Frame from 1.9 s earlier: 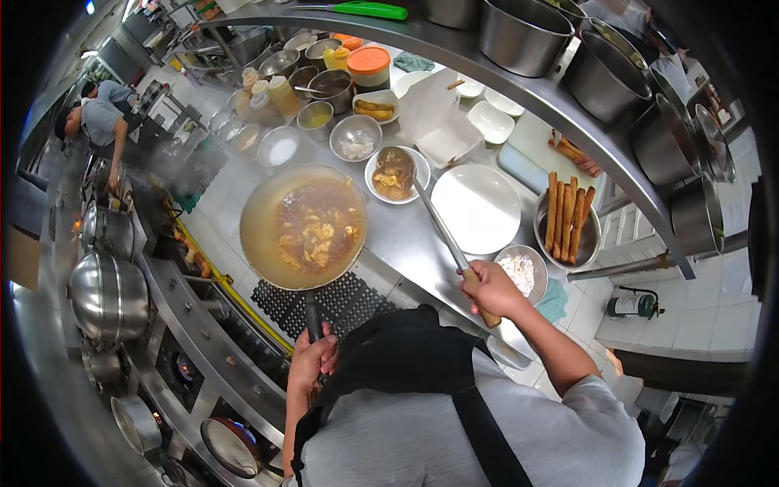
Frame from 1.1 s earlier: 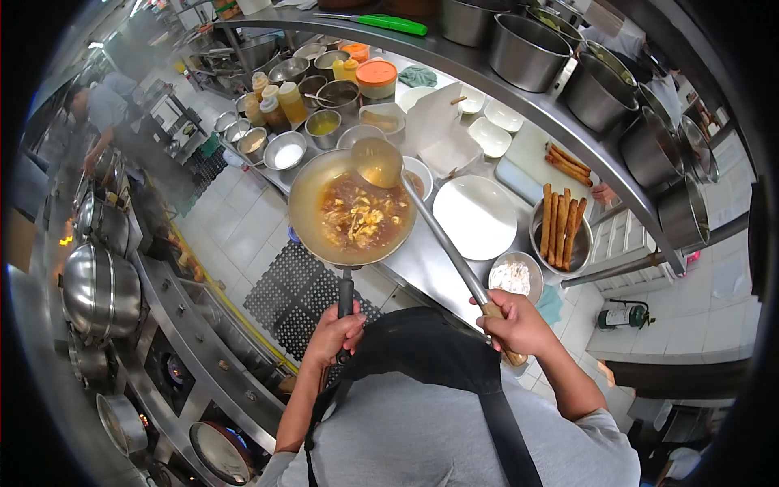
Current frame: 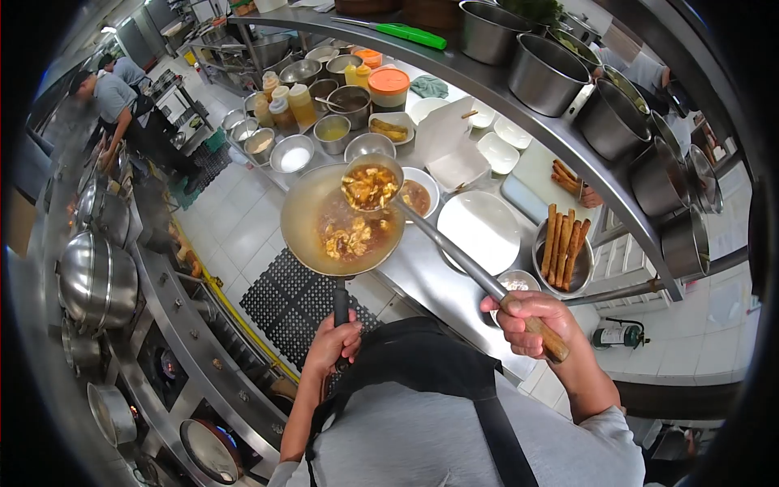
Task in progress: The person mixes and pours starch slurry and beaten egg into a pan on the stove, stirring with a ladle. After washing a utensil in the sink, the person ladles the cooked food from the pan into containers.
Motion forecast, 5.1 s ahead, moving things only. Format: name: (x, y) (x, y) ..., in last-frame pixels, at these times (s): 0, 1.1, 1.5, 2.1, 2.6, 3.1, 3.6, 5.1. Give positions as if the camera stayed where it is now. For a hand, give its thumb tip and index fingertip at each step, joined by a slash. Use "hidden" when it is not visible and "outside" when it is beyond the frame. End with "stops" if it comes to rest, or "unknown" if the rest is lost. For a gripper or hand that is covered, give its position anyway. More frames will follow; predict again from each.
wok with black handle: (342, 220) (357, 211) (361, 203) (351, 207) (330, 214) (327, 219) (359, 207) (355, 211)
long metal ladle with wooden handle: (438, 241) (452, 228) (444, 261) (410, 260) (452, 227) (460, 228) (435, 246) (426, 293)
left hand: (361, 324)/(352, 321) (367, 315)/(358, 313) (376, 308)/(367, 305) (369, 313)/(360, 311) (353, 318)/(345, 315) (347, 324)/(338, 320) (368, 315)/(359, 312) (365, 315)/(356, 313)
right hand: (514, 303)/(487, 309) (496, 322)/(483, 309) (488, 338)/(479, 331) (495, 311)/(465, 321) (509, 293)/(486, 294) (484, 297)/(472, 292) (469, 334)/(465, 322) (495, 346)/(469, 350)

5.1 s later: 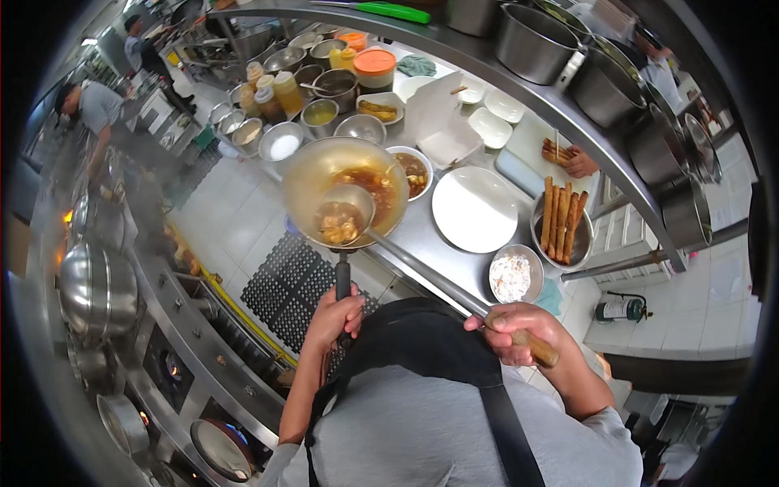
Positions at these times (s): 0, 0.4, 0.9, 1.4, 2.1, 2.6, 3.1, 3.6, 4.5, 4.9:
wok with black handle: (346, 192) (327, 197) (311, 202) (330, 195) (346, 188) (332, 190) (305, 198) (334, 181) (314, 188) (299, 245)
long metal ladle with wooden handle: (424, 270) (456, 228) (451, 216) (456, 214) (411, 236) (425, 234) (438, 213) (420, 216) (409, 226) (444, 220)
left hand: (363, 298)/(354, 296) (346, 305)/(339, 301) (337, 309)/(331, 306) (351, 300)/(343, 299) (363, 296)/(354, 296) (349, 295)/(342, 293) (326, 303)/(318, 300) (347, 288)/(339, 285) (332, 298)/(325, 295) (338, 360)/(330, 356)
right hand: (499, 323)/(472, 328) (518, 296)/(490, 293) (470, 283)/(464, 275) (492, 295)/(476, 285) (459, 315)/(453, 302) (498, 303)/(470, 305) (453, 285)/(452, 274) (457, 323)/(446, 303) (481, 319)/(453, 313) (470, 290)/(462, 281)

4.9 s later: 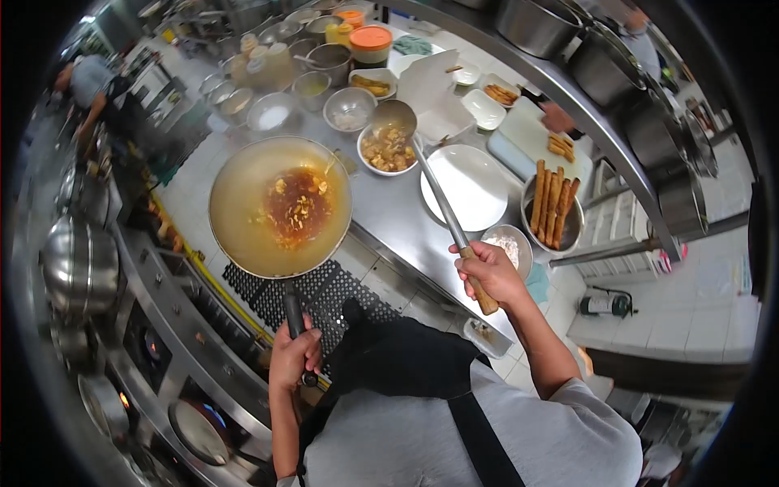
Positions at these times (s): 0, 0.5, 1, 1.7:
wok with black handle: (281, 208) (331, 304) (402, 391) (487, 437)
long metal ladle with wooden handle: (433, 189) (465, 215) (468, 376) (535, 435)
left hand: (317, 333)/(309, 328) (396, 395)/(387, 395) (455, 445)/(445, 444) (514, 459)/(510, 462)
right hand: (458, 263)/(450, 254) (510, 269)/(488, 265) (533, 412)/(515, 403) (576, 425)/(573, 419)

